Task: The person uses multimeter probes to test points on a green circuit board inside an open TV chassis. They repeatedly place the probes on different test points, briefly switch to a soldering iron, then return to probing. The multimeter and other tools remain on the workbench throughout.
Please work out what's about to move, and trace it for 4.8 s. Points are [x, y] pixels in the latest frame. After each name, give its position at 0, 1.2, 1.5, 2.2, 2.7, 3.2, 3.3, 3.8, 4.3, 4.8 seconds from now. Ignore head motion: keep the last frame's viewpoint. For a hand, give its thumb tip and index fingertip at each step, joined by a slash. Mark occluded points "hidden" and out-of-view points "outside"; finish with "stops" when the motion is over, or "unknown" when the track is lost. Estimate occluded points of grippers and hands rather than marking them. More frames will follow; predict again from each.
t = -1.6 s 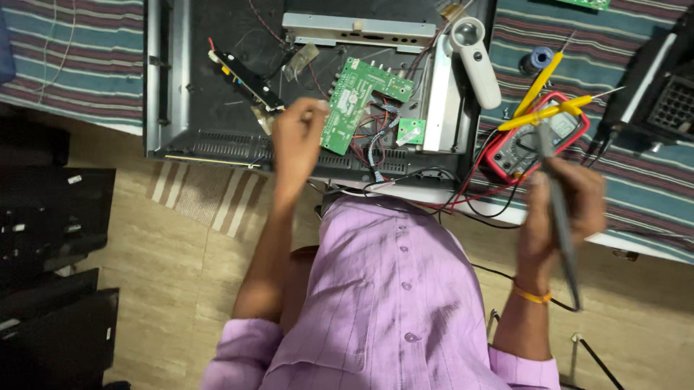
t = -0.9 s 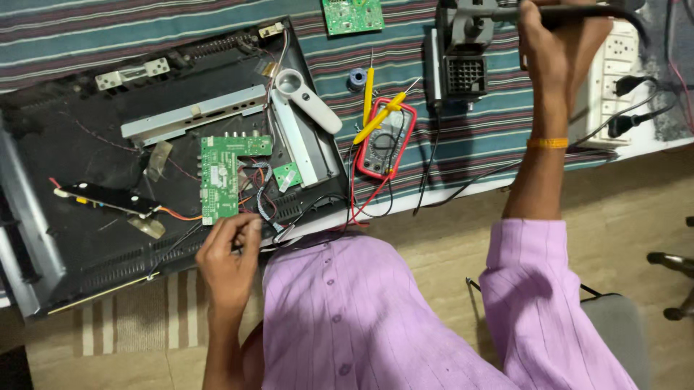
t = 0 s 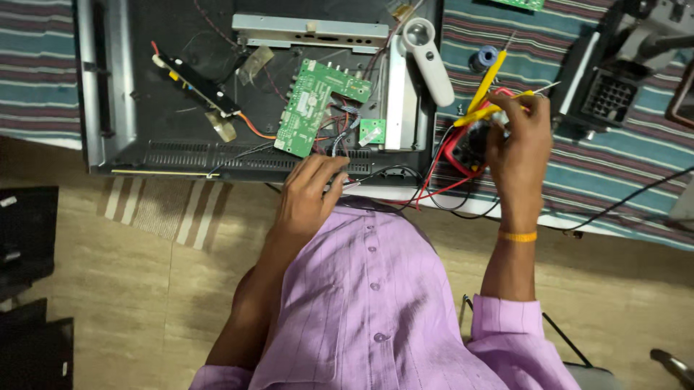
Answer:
long yellow test probe: [477, 115] [256, 199] [218, 193] [224, 162] [321, 191] [313, 194] [325, 208] [323, 200] [167, 143] [196, 108]
short yellow test probe: [525, 96] [442, 94] [482, 86] [510, 130] [360, 172] [340, 163] [359, 181] [366, 192] [367, 112] hidden
left hand: [344, 177]/[345, 160] [254, 185]/[277, 160] [214, 194]/[232, 160] [248, 150]/[247, 140] [350, 193]/[353, 176] [339, 197]/[345, 178] [350, 213]/[360, 195] [350, 225]/[359, 210] [216, 134]/[213, 122] [227, 102]/[218, 92]
right hand: [494, 125]/[492, 106] [450, 99]/[453, 95] [481, 103]/[488, 102] [492, 136]/[504, 121] [374, 188]/[359, 161] [582, 140]/[591, 116] [481, 158]/[482, 131] [377, 197]/[360, 186] [374, 109]/[377, 106] outside

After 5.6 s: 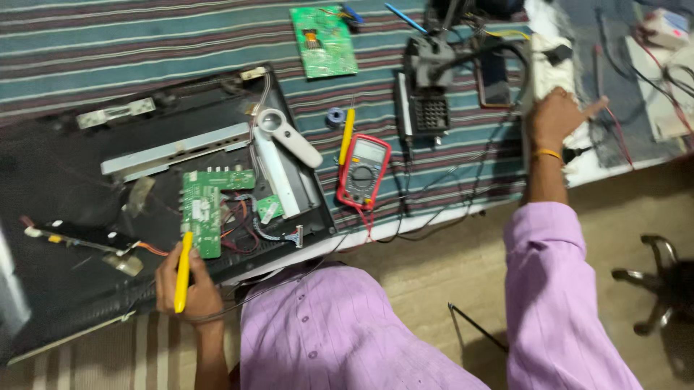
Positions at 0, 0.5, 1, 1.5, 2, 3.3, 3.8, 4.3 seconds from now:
long yellow test probe: [183, 272] [179, 273] [167, 270] [157, 272] [146, 274] [140, 268] [132, 264] [129, 274]
left hand: [192, 249]/[179, 245] [185, 252]/[172, 246] [174, 252]/[157, 244] [163, 252]/[146, 246] [152, 252]/[135, 247] [146, 247]/[129, 242] [138, 245]/[119, 240] [134, 253]/[117, 249]
right hand: [542, 93]/[557, 87] [528, 91]/[561, 90] [501, 98]/[525, 94] [515, 111]/[534, 108] [509, 111]/[525, 107] unknown

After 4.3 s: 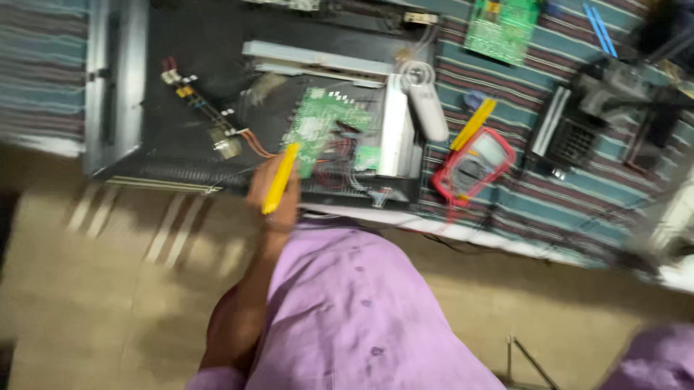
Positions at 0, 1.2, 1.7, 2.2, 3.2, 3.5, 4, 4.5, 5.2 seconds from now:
long yellow test probe: [281, 179] [285, 158] [280, 150] [284, 144] [274, 127] stops
short yellow test probe: hidden hidden hidden hidden [358, 125] [354, 127] [329, 109] [321, 106] [319, 110]
left hand: [291, 164]/[281, 154] [297, 142]/[290, 131] [291, 136]/[284, 129] [297, 132]/[291, 127] [286, 114]/[280, 108] stops

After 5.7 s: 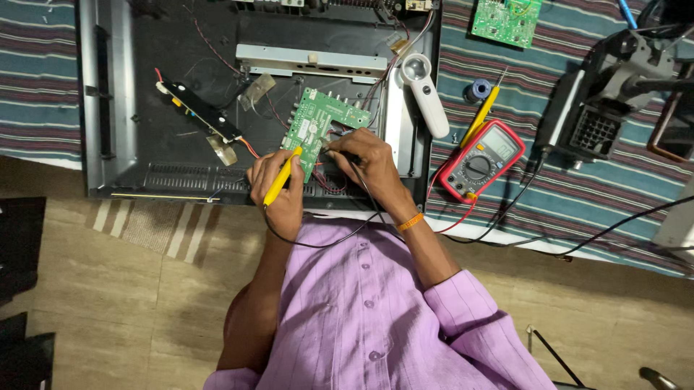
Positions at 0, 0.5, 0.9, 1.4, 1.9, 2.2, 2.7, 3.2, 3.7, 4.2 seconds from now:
long yellow test probe: [282, 178] [279, 180] [276, 181] [275, 181] [279, 181] [268, 187] [270, 186] [263, 147] [281, 118] [263, 128]
short yellow test probe: [330, 148] [326, 152] [324, 153] [323, 153] [326, 152] [316, 157] [316, 156] [319, 154] [321, 153] [319, 160]
left hand: [297, 158]/[289, 151] [294, 162]/[287, 155] [292, 162]/[284, 156] [291, 163]/[283, 157] [293, 163]/[286, 156] [283, 168]/[276, 162] [287, 168]/[280, 161] [283, 140]/[277, 142] [296, 124]/[284, 130] [289, 131]/[280, 136]
right hand: [332, 153]/[331, 145] [329, 156]/[327, 148] [327, 157]/[327, 149] [327, 158]/[326, 151] [329, 158]/[328, 151] [320, 163]/[319, 157] [322, 163]/[322, 156] [324, 160]/[322, 153] [322, 158]/[321, 150] [319, 168]/[320, 160]

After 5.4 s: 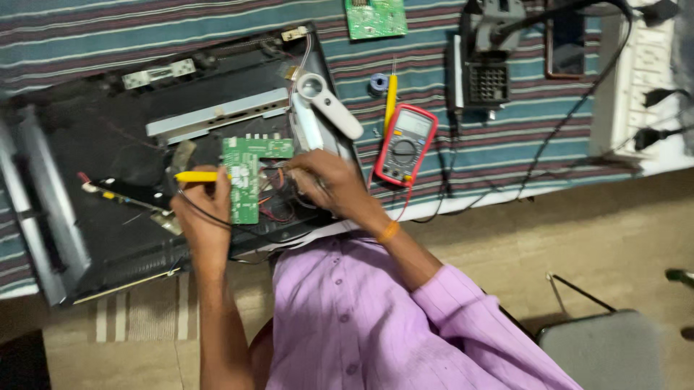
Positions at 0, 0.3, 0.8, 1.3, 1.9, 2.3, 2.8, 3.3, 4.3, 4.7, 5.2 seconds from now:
long yellow test probe: [202, 177] [199, 173] [209, 176] [214, 183] [218, 158] [216, 142] [227, 152] [221, 154] [216, 167] stops
short yellow test probe: [288, 171] [455, 122] [483, 134] [483, 134] [481, 122] [416, 127] [286, 148] [269, 154] [260, 163] stops
left hand: [222, 168]/[220, 175] [221, 167]/[218, 172] [233, 168]/[227, 171] [235, 174]/[230, 178] [237, 156]/[232, 163] [234, 143]/[223, 144] [241, 150]/[234, 153] [236, 151]/[229, 153] [230, 162]/[225, 166] stops
right hand: [303, 176]/[297, 165] [454, 138]/[454, 118] [691, 102]/outside [658, 50]/outside [487, 129]/[491, 123] [428, 140]/[420, 120] [286, 152]/[283, 144] [271, 158]/[266, 151] [266, 169]/[262, 162] stops

